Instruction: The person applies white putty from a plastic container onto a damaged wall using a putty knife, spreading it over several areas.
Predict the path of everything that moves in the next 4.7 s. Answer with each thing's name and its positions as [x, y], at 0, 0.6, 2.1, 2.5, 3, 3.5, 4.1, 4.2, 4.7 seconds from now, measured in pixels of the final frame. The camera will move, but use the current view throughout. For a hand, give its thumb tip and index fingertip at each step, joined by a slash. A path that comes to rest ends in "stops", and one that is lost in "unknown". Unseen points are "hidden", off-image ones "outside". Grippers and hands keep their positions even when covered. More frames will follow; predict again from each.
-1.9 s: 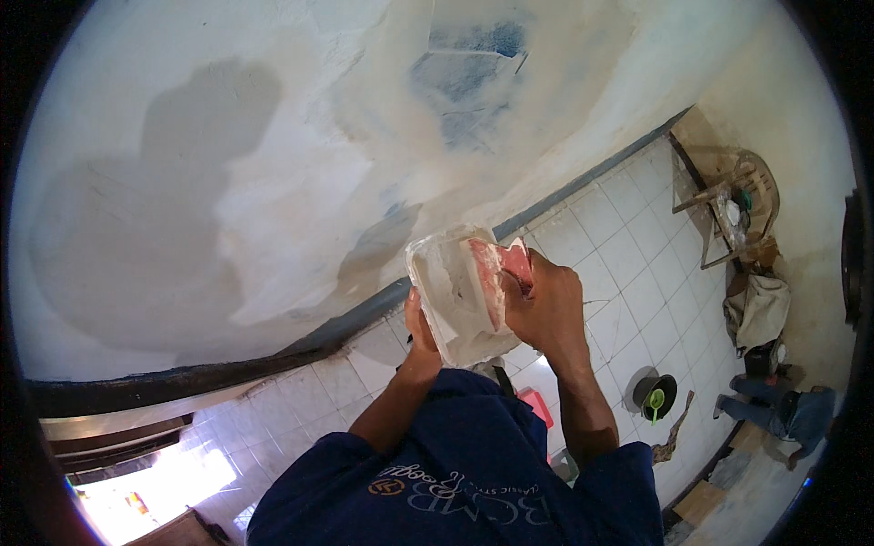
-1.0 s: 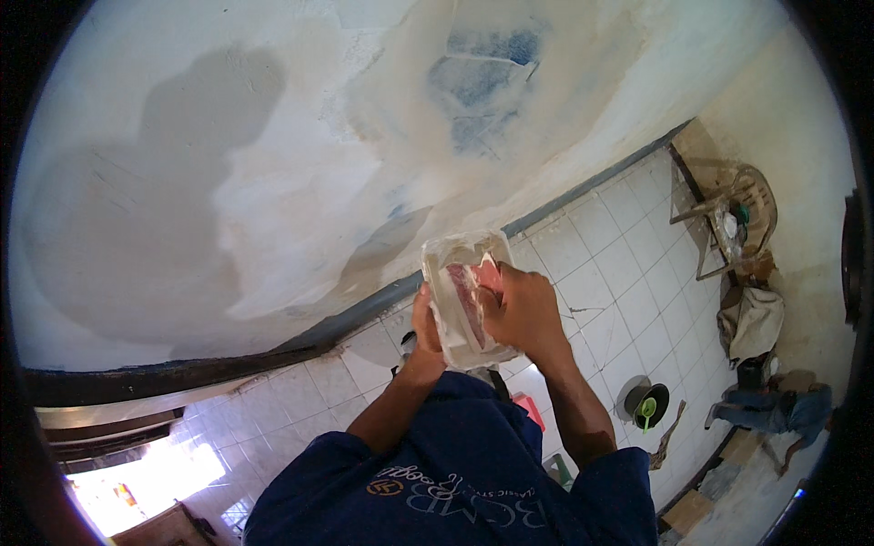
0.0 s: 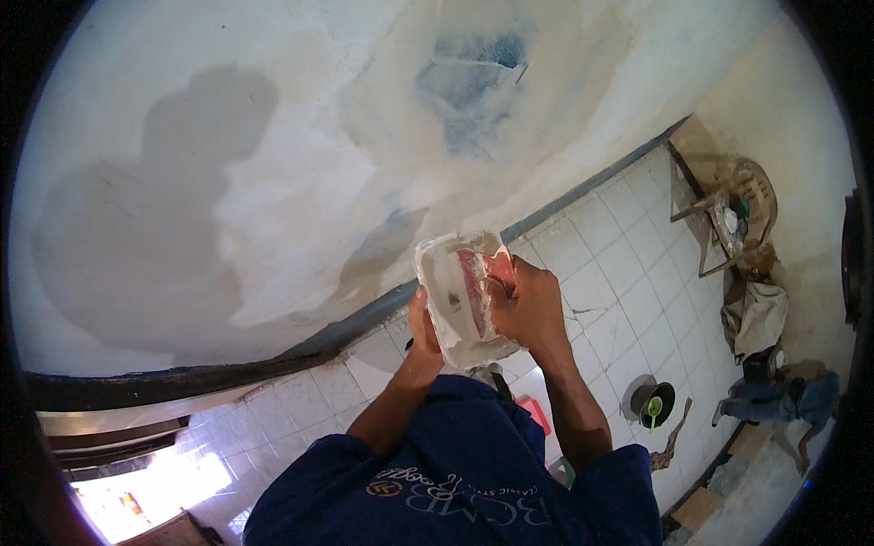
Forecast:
red plastic putty knife: [483, 284] [466, 290] [483, 284] [492, 274] [472, 287] [481, 286] [469, 292] [470, 290] [456, 291]
left hand: [415, 285]/[454, 260] [430, 285]/[462, 271] [413, 292]/[449, 264] [423, 290]/[455, 264] [407, 290]/[449, 266] [413, 291]/[449, 262] [404, 293]/[442, 263] [405, 293]/[441, 263] [398, 295]/[440, 264]
right hand: [485, 282]/[497, 281] [470, 302]/[478, 298] [491, 287]/[500, 277] [501, 280]/[504, 273] [477, 291]/[487, 283] [486, 286]/[493, 281] [480, 288]/[483, 279] [481, 289]/[485, 280] [472, 290]/[479, 280]

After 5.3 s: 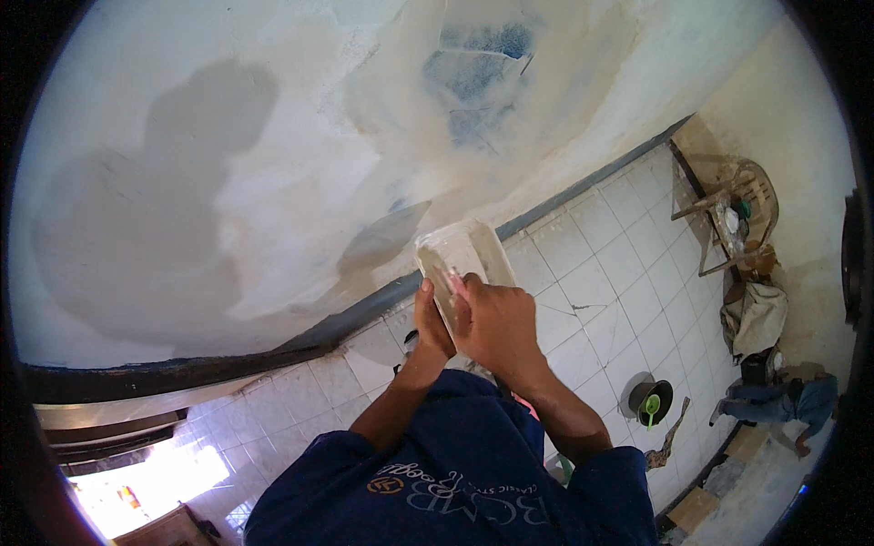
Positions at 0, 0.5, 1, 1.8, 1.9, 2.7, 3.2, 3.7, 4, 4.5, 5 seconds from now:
red plastic putty knife: [456, 285] [466, 288] [472, 286] [475, 280] [457, 288] [460, 292] [482, 284] [481, 282] [481, 282] [499, 276] [467, 283]
left hand: [423, 283]/[453, 261] [404, 283]/[444, 254] stops
right hand: [465, 295]/[472, 289] [482, 282]/[486, 273] [486, 281]/[495, 276] [483, 284]/[489, 274] [480, 282]/[488, 273] [469, 301]/[476, 294] [488, 288]/[496, 279] [487, 283]/[492, 272] [484, 286]/[492, 277] [502, 277]/[509, 267] [476, 292]/[485, 286]

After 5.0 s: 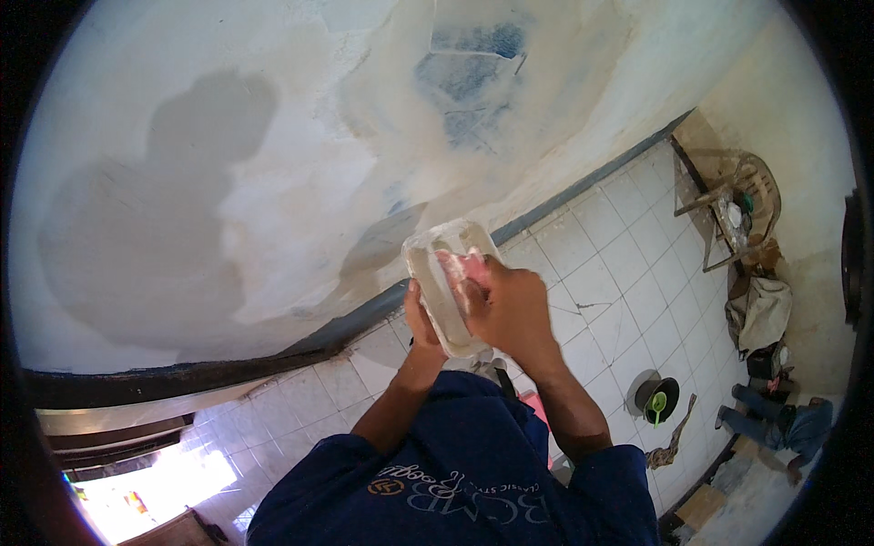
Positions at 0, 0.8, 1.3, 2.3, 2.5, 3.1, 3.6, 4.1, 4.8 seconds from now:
white rectangular plastic putty container: [456, 288] [462, 288] [456, 277] [466, 278] [470, 276] [470, 295] [473, 295] [467, 288] [471, 281]
red plastic putty knife: [462, 277] [487, 269] [480, 269] [456, 289] [459, 295] [493, 279] [494, 278] [503, 262] [481, 283]
left hand: [407, 282]/[445, 258] [414, 278]/[448, 248] [416, 282]/[450, 252] [428, 298]/[455, 266] [429, 294]/[458, 265] [418, 292]/[453, 259] [422, 287]/[457, 258] [416, 279]/[456, 247] [425, 281]/[459, 260]
right hand: [471, 287]/[480, 280] [489, 267]/[500, 262] [481, 277]/[490, 280] [469, 294]/[465, 282] [465, 295]/[466, 289] [499, 281]/[502, 272] [494, 284]/[497, 278] [508, 266]/[510, 261] [479, 292]/[477, 286]

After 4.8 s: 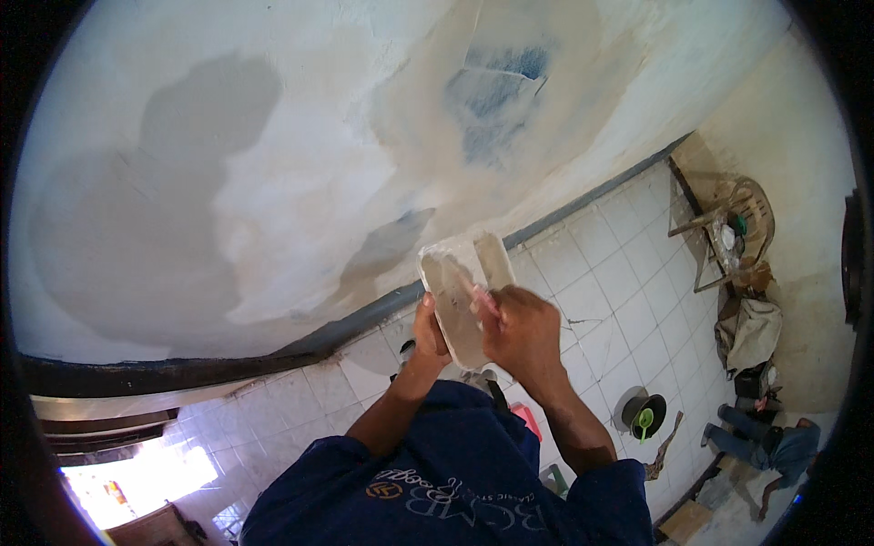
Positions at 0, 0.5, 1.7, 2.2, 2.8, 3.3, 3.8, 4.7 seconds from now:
red plastic putty knife: [479, 300] [478, 293] [472, 293] [475, 284] [461, 297] [505, 280] [485, 290] [471, 284]
left hand: [422, 295]/[457, 275] [412, 293]/[454, 267] [412, 295]/[447, 267] [411, 295]/[447, 265] [408, 295]/[442, 267] [410, 292]/[448, 260] [425, 293]/[458, 268] [432, 280]/[462, 269]
right hand: [477, 309]/[475, 303] [494, 293]/[503, 291] [481, 294]/[489, 295] [478, 289]/[481, 281] [473, 296]/[475, 290] [511, 281]/[521, 287] [489, 295]/[498, 300] [474, 296]/[486, 297]

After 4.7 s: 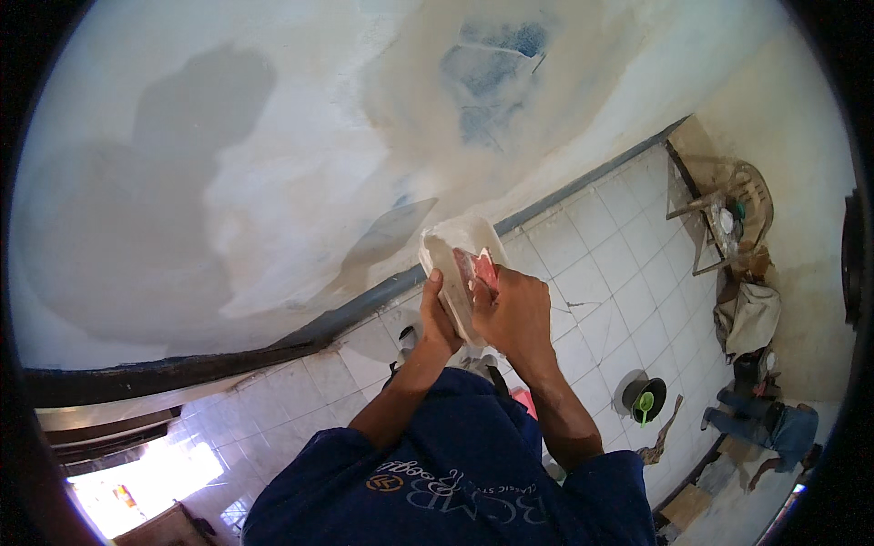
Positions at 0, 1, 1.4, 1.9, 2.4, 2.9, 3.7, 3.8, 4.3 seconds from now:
white rectangular plastic putty container: [463, 276] [460, 295] [445, 289] [438, 299] [406, 305] [403, 307] [391, 306] stops
red plastic putty knife: [475, 273] [491, 289] [511, 276] [514, 261] [470, 100] [585, 149] [518, 136] [569, 122] [575, 152]
left hand: [434, 269]/[464, 256] [426, 275]/[456, 270] [393, 276]/[434, 247] [376, 297]/[422, 260] [357, 295]/[397, 269] [356, 297]/[395, 271] [402, 320]/[381, 283] [395, 313]/[383, 279] [355, 294]/[390, 273]
right hand: [479, 285]/[491, 286] [510, 283]/[506, 286] [534, 291]/[524, 279] [533, 275]/[535, 271] [445, 143]/[462, 113] [572, 172]/[575, 159] [507, 168]/[523, 145] [546, 139]/[561, 122] [568, 158]/[580, 139]

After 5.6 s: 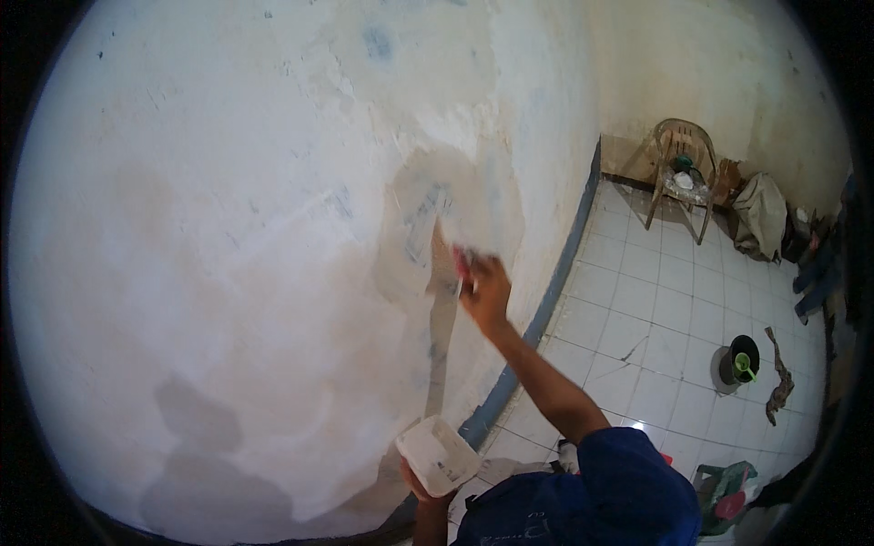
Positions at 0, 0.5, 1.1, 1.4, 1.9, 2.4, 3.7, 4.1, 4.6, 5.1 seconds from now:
red plastic putty knife: [460, 257] [433, 318] [484, 283] [467, 292] [457, 285] [477, 245] [382, 349] [427, 278] [473, 232] [449, 309]
left hand: [447, 470]/[420, 447] [457, 465]/[426, 452] [447, 471]/[427, 449] [448, 475]/[417, 458] [453, 469]/[417, 453] [462, 470]/[424, 463] [412, 476]/[425, 450] unknown
right hand: [470, 282]/[465, 262] [437, 337]/[435, 323] [485, 297]/[480, 284] [469, 311]/[464, 290] [452, 314]/[452, 299] [477, 278]/[477, 257] [405, 367]/[388, 346] [434, 305]/[428, 293] [469, 260]/[468, 244] [453, 333]/[450, 316]

